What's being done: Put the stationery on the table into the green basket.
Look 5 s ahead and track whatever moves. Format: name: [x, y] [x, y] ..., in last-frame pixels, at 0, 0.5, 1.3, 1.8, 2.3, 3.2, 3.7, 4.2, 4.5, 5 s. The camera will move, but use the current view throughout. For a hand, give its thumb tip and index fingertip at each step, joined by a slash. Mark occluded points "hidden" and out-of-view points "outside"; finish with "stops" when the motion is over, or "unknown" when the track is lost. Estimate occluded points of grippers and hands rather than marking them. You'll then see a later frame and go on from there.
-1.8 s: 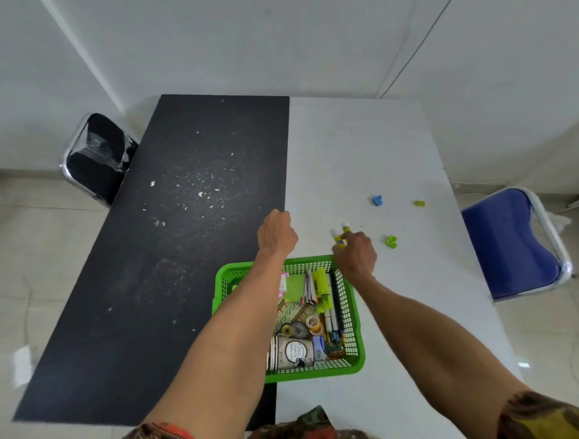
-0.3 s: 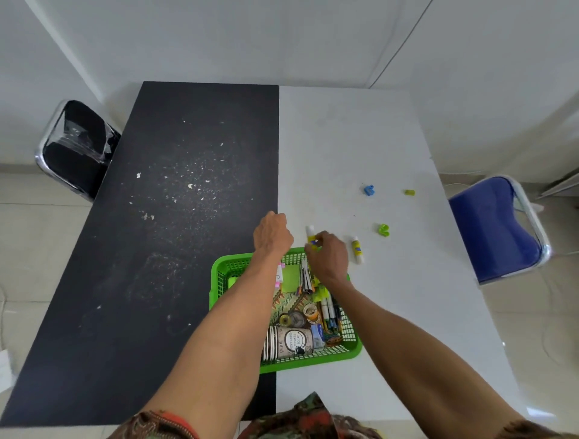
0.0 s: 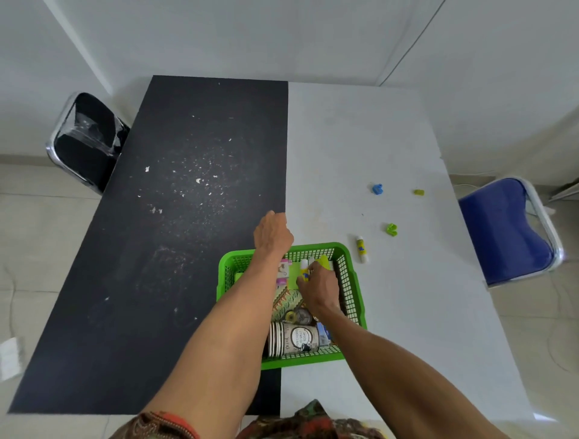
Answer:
yellow and white glue stick: [305, 271] [298, 283] hidden hidden hidden hidden [296, 274] stops
yellow and white glue stick: [362, 249] [362, 249] [362, 249] [362, 249] [364, 239] [367, 224] [321, 244] [296, 271] stops
left hand: [281, 228]/[282, 223] [278, 228]/[279, 223] [270, 231]/[271, 227] [278, 234]/[279, 230] [329, 227]/[333, 220] [326, 214]/[327, 209] [296, 224]/[297, 217] [284, 234]/[284, 231] stops
right hand: [301, 276]/[309, 271] [298, 289]/[302, 280] [298, 283]/[297, 274] [304, 270]/[301, 268] [364, 241]/[365, 233] [368, 230]/[373, 229] [315, 248]/[325, 242] [294, 275]/[305, 269] [295, 277]/[297, 280] [297, 270]/[294, 275]

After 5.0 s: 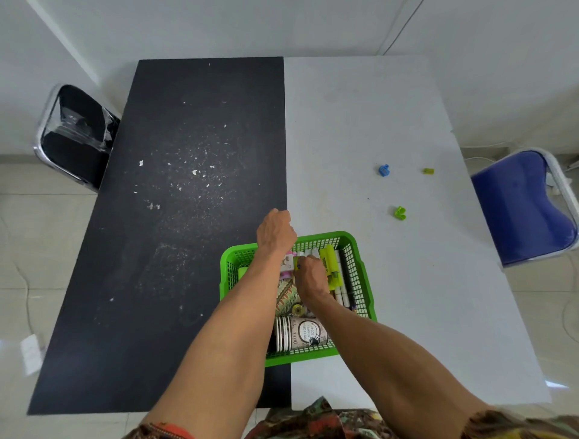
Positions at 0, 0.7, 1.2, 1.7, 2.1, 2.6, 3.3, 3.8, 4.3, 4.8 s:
small green sharpener: [399, 213] [399, 213] [397, 210] [394, 211] [344, 224] [294, 286] [279, 303] [278, 303] hidden hidden
left hand: [285, 225]/[286, 222] [328, 207]/[329, 199] [351, 206]/[351, 200] [341, 203]/[342, 196] [307, 212]/[308, 201] [277, 238]/[278, 231] [265, 246]/[267, 242] [269, 238]/[272, 232] [311, 207]/[311, 200] [339, 185]/[340, 181]
right hand: [301, 263]/[299, 268] [359, 222]/[353, 219] [398, 216]/[400, 202] [401, 212]/[397, 203] [343, 225]/[343, 212] [291, 292]/[288, 275] [277, 310]/[275, 290] [279, 305]/[276, 289] [319, 240]/[316, 235] [364, 199]/[362, 193]

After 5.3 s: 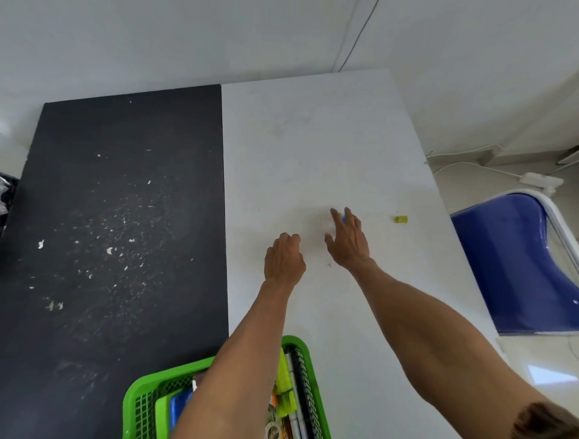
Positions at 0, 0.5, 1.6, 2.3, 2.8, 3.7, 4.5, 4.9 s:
small blue sharpener: [344, 219] [335, 256] outside outside stops
yellow binder clip: [401, 219] [401, 219] [401, 219] [401, 219] [401, 219] hidden [332, 290] [246, 380]
left hand: [291, 251]/[296, 240] [283, 260]/[286, 247] [165, 384]/[172, 368] [167, 374]/[172, 359] [215, 342]/[218, 325] [320, 255]/[323, 242] [266, 281]/[269, 265] [193, 348]/[198, 332]
right hand: [329, 234]/[335, 211] [343, 262]/[338, 255] outside outside [236, 393]/[242, 398] [393, 234]/[393, 213] [332, 297]/[334, 284] [234, 400]/[240, 385]

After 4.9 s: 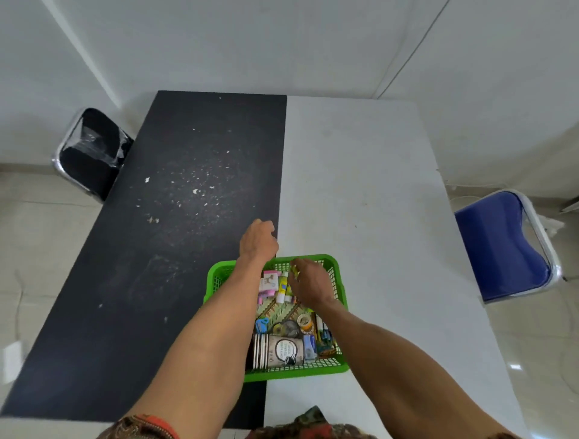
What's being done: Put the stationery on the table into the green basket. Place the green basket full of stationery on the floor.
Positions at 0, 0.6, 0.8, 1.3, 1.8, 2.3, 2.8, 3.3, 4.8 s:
green plastic basket: [275, 318] [275, 318] [275, 318] [275, 318] [275, 318] [275, 318] [279, 317] [278, 315] outside
yellow binder clip: [295, 271] [266, 311] [266, 308] [268, 307] [272, 303] hidden hidden hidden hidden
left hand: [268, 235]/[271, 229] [243, 255]/[246, 249] [240, 258]/[244, 251] [241, 253]/[244, 247] [245, 253]/[247, 247] [221, 272]/[222, 263] [209, 316]/[205, 309] [201, 317]/[202, 313] outside/[565, 180]
right hand: [291, 271]/[293, 267] [265, 314]/[270, 309] [268, 311]/[271, 308] [274, 309]/[273, 306] [277, 303]/[277, 297] [317, 282]/[316, 267] [336, 297]/[343, 301] [340, 301]/[343, 306] outside

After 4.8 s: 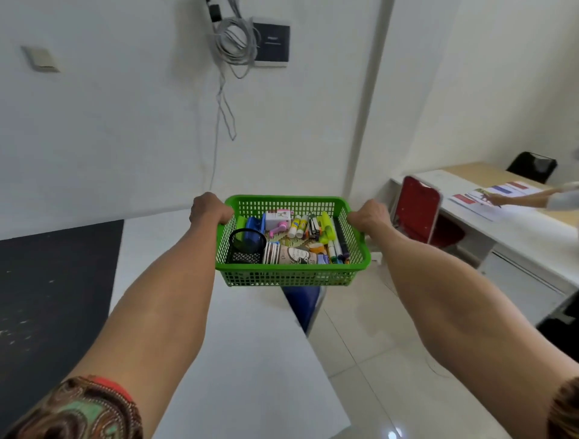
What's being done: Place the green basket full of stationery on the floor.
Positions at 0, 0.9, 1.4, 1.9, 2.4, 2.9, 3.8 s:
green plastic basket: [292, 240] [390, 206] [391, 183] [381, 176] [363, 181] [345, 218] [333, 260]
left hand: [222, 220]/[218, 218] [337, 187]/[334, 184] [349, 170]/[346, 169] [349, 169]/[346, 168] [337, 177]/[333, 178] [325, 216]/[322, 216] [315, 260]/[312, 261]
right hand: [353, 217]/[360, 223] [443, 187]/[449, 192] [433, 166]/[437, 170] [408, 159]/[412, 162] [382, 168]/[386, 171] [360, 207]/[364, 209] [345, 250]/[348, 251]

